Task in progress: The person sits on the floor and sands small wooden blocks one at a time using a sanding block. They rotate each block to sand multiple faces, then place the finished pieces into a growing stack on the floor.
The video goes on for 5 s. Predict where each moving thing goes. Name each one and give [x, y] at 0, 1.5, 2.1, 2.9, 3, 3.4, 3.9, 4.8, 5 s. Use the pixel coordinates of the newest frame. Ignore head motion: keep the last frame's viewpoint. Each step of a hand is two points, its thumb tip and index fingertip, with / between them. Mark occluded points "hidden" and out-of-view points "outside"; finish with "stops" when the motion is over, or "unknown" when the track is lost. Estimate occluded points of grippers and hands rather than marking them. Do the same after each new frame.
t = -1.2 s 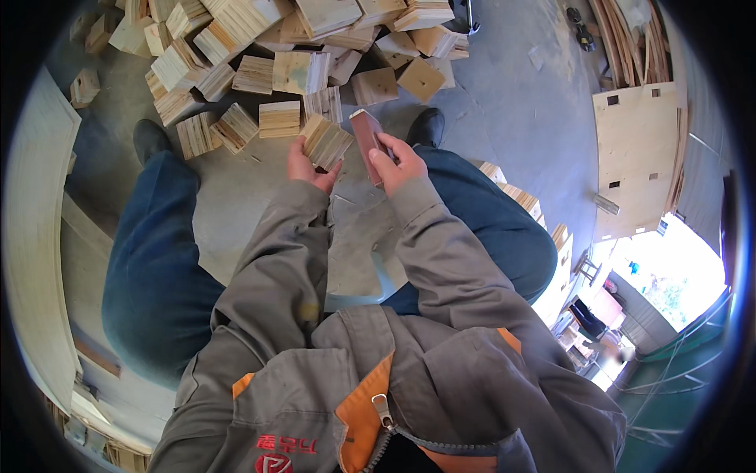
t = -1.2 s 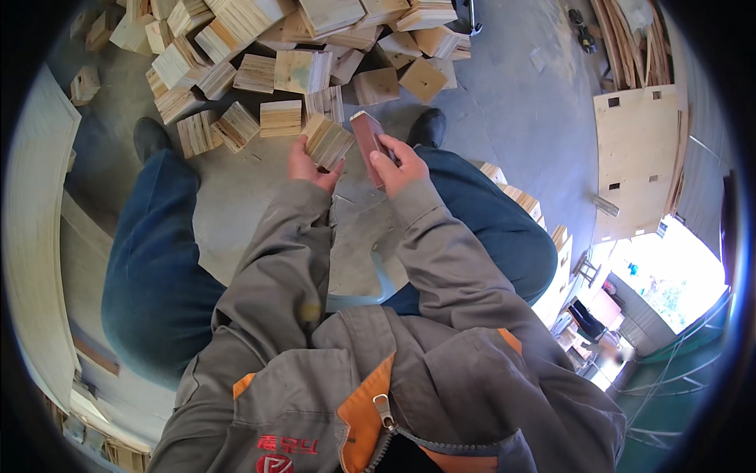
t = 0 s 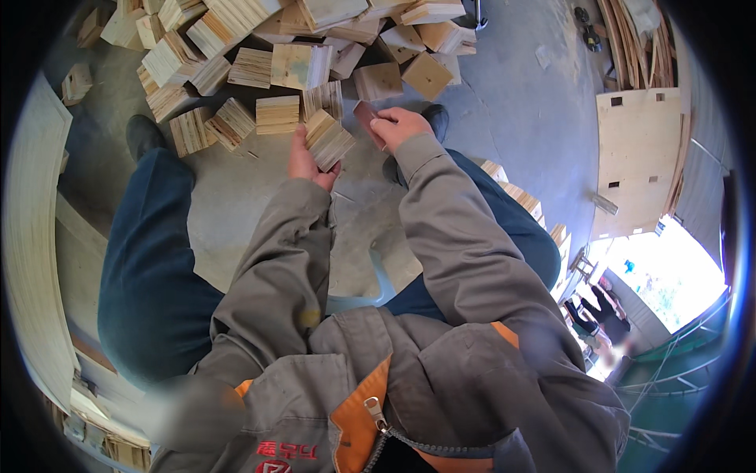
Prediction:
layered plywood block: [328, 140] [328, 137] [333, 135] [337, 137] [335, 138] [336, 137] [336, 138] [328, 136] [339, 128]
reddish-brown sanding block: [370, 123] [367, 143] [363, 138] [367, 141] [369, 148] [366, 140] [372, 162] [398, 148] [420, 168]
left hand: [297, 125]/[316, 131] [313, 124]/[323, 128] [328, 119]/[326, 128] [334, 121]/[333, 126] [333, 120]/[331, 126] [334, 120]/[332, 126] [332, 121]/[331, 126] [318, 125]/[322, 126] [313, 121]/[329, 117]
right hand: [374, 123]/[380, 116] [376, 142]/[375, 133] [363, 129]/[364, 126] [364, 137]/[364, 125] [371, 142]/[371, 132] [369, 133]/[366, 125] [375, 150]/[376, 143] [405, 143]/[402, 134] [422, 194]/[435, 157]

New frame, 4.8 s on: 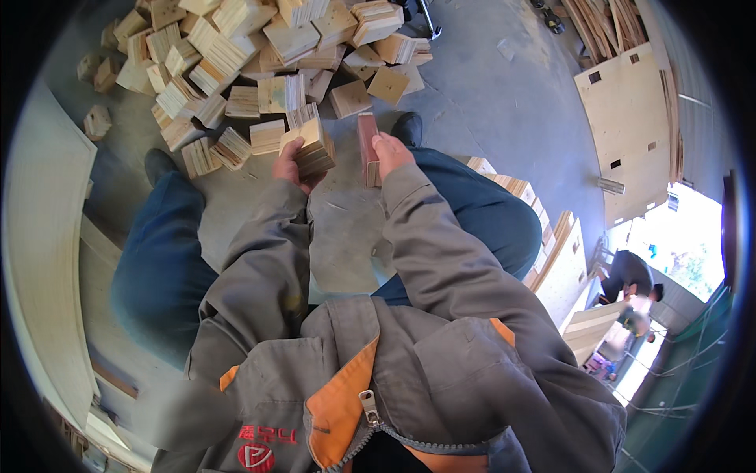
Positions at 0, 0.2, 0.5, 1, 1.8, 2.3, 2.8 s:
layered plywood block: [310, 148] [311, 134] [295, 161] [302, 188] [310, 194] [310, 182] [324, 187]
reddish-brown sanding block: [370, 148] [369, 143] [346, 186] [406, 180] [386, 205] [380, 199] [416, 178]
left hand: [298, 138]/[305, 142] [287, 128]/[303, 127] [276, 160]/[306, 142] [255, 197]/[291, 171] [266, 193]/[306, 160] [283, 179]/[310, 158] [299, 182]/[318, 159]
right hand: [372, 141]/[372, 137] [373, 163]/[383, 133] [348, 221]/[356, 181] [411, 187]/[416, 158] [377, 238]/[398, 197] [365, 233]/[385, 201] [400, 201]/[423, 171]

